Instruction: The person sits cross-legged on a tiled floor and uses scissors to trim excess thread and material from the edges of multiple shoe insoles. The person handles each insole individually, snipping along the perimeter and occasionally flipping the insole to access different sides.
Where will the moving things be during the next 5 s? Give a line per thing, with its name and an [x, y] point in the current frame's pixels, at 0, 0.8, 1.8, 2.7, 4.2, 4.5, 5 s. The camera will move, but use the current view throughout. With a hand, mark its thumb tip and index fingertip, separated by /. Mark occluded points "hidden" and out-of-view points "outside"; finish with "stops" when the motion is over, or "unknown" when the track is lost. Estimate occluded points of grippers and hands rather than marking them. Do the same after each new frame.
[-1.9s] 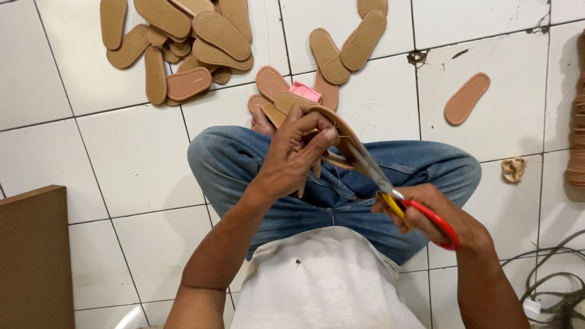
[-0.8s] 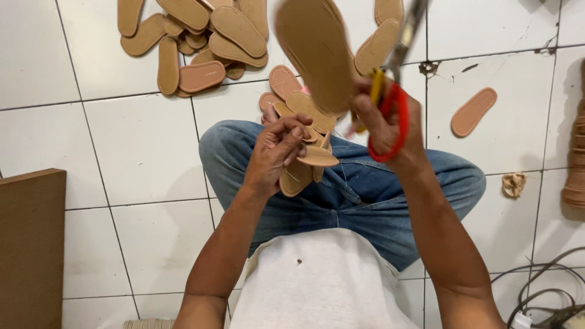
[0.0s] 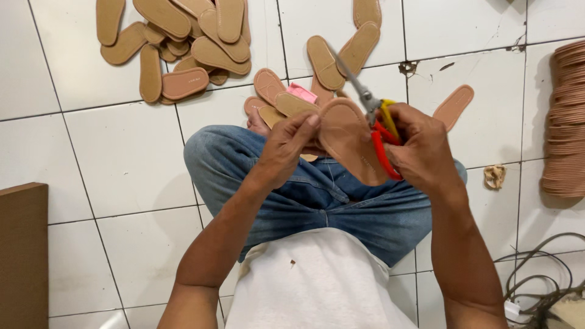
scissors with red and yellow handles: [371, 105] [361, 195] [359, 188] [359, 185] [354, 183] [349, 182] [353, 178]
tan and pink insole: [353, 142] [362, 126] [368, 124] [369, 124] [366, 123] stops
right hand: [365, 138]/[375, 119] [403, 203]/[356, 231] [404, 205]/[354, 221] [410, 190]/[354, 229] [400, 190]/[354, 224] [387, 193]/[345, 218] [398, 189]/[342, 215]

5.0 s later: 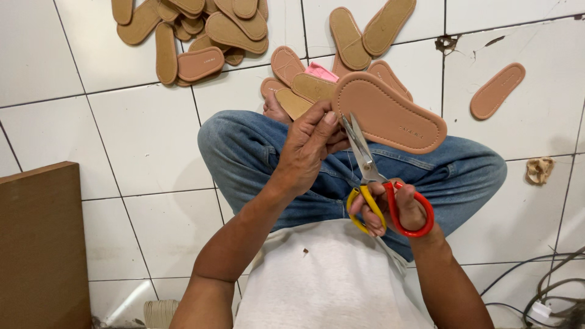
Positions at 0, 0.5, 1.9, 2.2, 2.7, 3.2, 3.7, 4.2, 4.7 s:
scissors with red and yellow handles: [371, 174] [383, 179] [414, 190] [402, 180] [461, 142] [391, 125] [402, 136] [416, 124] [458, 115]
tan and pink insole: [388, 113] [385, 109] [375, 136] [374, 152] [413, 115] [241, 11] outside stops
tan and pink insole: [292, 103] [292, 103] [292, 103] [292, 103] [292, 103] [292, 103] [320, 107] [346, 87] [377, 103]
left hand: [329, 115]/[348, 113] [325, 114]/[345, 106] [348, 125]/[355, 129] [352, 145]/[357, 146] [333, 107]/[331, 93] [249, 22]/[227, 8] [336, 109]/[329, 103] [307, 52]/[325, 57] [291, 69]/[323, 64]
right hand: [417, 188]/[358, 209] [416, 199]/[371, 205] [461, 212]/[393, 213] [440, 184]/[397, 207] [410, 154]/[409, 150] [368, 137]/[367, 138] [380, 148]/[380, 150] [388, 139]/[387, 133] [406, 135]/[404, 130]

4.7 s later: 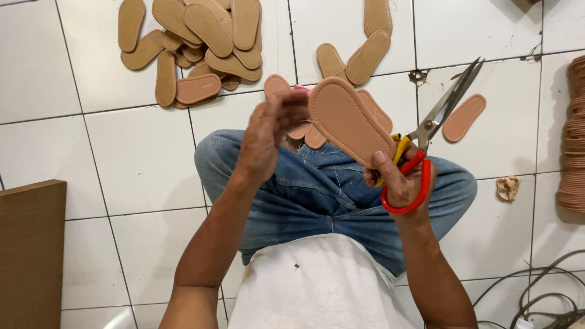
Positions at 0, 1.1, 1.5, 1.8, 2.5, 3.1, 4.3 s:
scissors with red and yellow handles: [423, 134] [365, 197] [363, 195] [365, 197] [363, 194] [362, 190] [447, 134]
tan and pink insole: [351, 123] [353, 131] [350, 122] [349, 126] [353, 122] [359, 123] [364, 127]
left hand: [276, 95]/[305, 92] [312, 114]/[329, 113] [304, 107]/[323, 107] [306, 110]/[325, 109] [308, 111]/[328, 112] [315, 122]/[330, 120] [311, 133]/[319, 109]
right hand: [380, 153]/[379, 149] [404, 209]/[362, 234] [402, 208]/[352, 231] [403, 209]/[352, 230] [402, 207]/[358, 225] [407, 198]/[355, 229] [406, 151]/[402, 158]

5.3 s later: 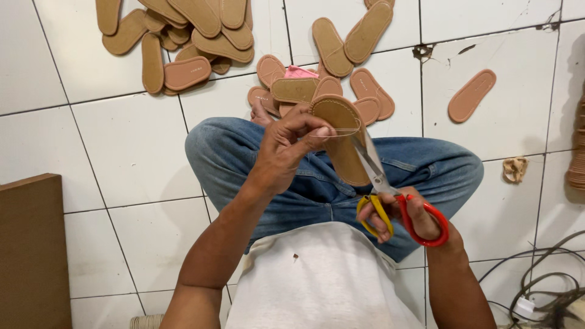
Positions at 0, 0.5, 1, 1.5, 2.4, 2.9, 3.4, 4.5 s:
scissors with red and yellow handles: [383, 186] [439, 156] [396, 165] [383, 180] [390, 166] [403, 156] [389, 159] [387, 150]
tan and pink insole: [344, 139] [340, 140] [347, 147] [335, 133] [342, 153] [353, 141] [340, 148] [196, 28]
tan and pink insole: [294, 90] [294, 90] [294, 90] [294, 90] [294, 90] [294, 90] [294, 90] [302, 103]
left hand: [324, 132]/[331, 132] [318, 132]/[325, 133] [323, 95]/[325, 78] [318, 117]/[323, 103] [329, 140]/[328, 114] [310, 108]/[297, 75] [292, 81]/[287, 75] [327, 119]/[320, 104]
right hand: [424, 198]/[365, 216] [431, 182]/[398, 182] [369, 176]/[372, 179] [397, 194]/[364, 198] [370, 190]/[372, 181] [373, 175]/[374, 178] [363, 178]/[365, 179] [366, 161]/[366, 163]

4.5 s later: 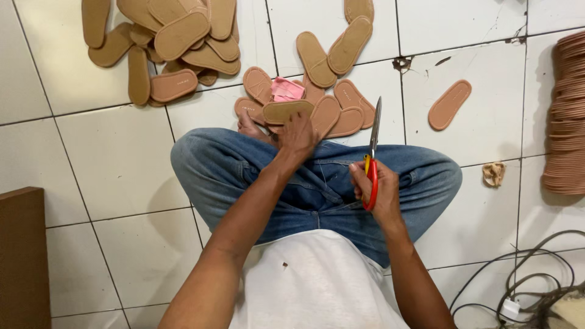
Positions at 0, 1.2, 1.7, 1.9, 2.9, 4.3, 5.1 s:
scissors with red and yellow handles: [372, 155] [407, 162] [356, 192] [355, 192] [354, 192] [356, 187] [387, 154]
tan and pink insole: [288, 111] [331, 117] [338, 127] [339, 133] [341, 129] [347, 135] [349, 161]
left hand: [313, 127]/[306, 112] [290, 107]/[316, 109] [297, 115]/[323, 118] [301, 118]/[324, 126] [297, 118]/[321, 130] [303, 125]/[327, 129] [326, 164]/[335, 156]
right hand: [352, 167]/[352, 169] [397, 183]/[383, 168] [403, 209]/[347, 230] [398, 211]/[353, 227] [400, 213]/[356, 224] [400, 204]/[350, 222] [384, 176]/[381, 195]

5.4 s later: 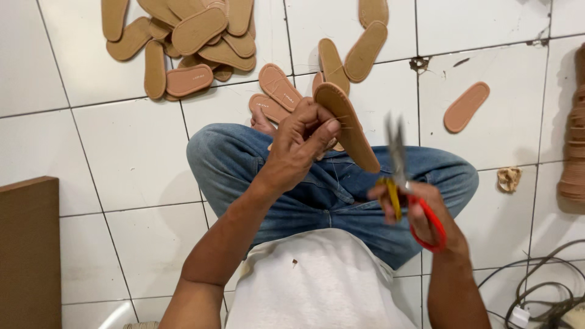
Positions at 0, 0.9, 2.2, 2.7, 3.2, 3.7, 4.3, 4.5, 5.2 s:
scissors with red and yellow handles: [400, 183] [426, 132] [384, 111] [421, 163] [385, 197] [384, 201] [379, 196] [386, 195] [371, 184]
tan and pink insole: [347, 126] [358, 111] hidden hidden hidden hidden hidden hidden hidden
tan and pink insole: [298, 139] [307, 149] [366, 169] [352, 121] [355, 133] [352, 139] [357, 144] [354, 123] [368, 118]
tan insole: [373, 11] [373, 11] [334, 67] stops
small pink scrap: hidden hidden hidden [371, 86] hidden hidden hidden hidden [375, 75]
left hand: [337, 125]/[336, 134] [309, 133]/[315, 137] [333, 136]/[348, 141] [313, 108]/[335, 117] [316, 113]/[338, 125] [318, 117]/[341, 126] [327, 121]/[344, 132] [319, 109]/[338, 124] [318, 111]/[343, 115]
right hand: [417, 202]/[376, 193] [382, 144]/[382, 142] [364, 142]/[378, 130] [417, 194]/[400, 174] [433, 199]/[393, 232] [429, 208]/[381, 241] [424, 205]/[376, 235] [421, 211]/[378, 229] [413, 198]/[371, 216]

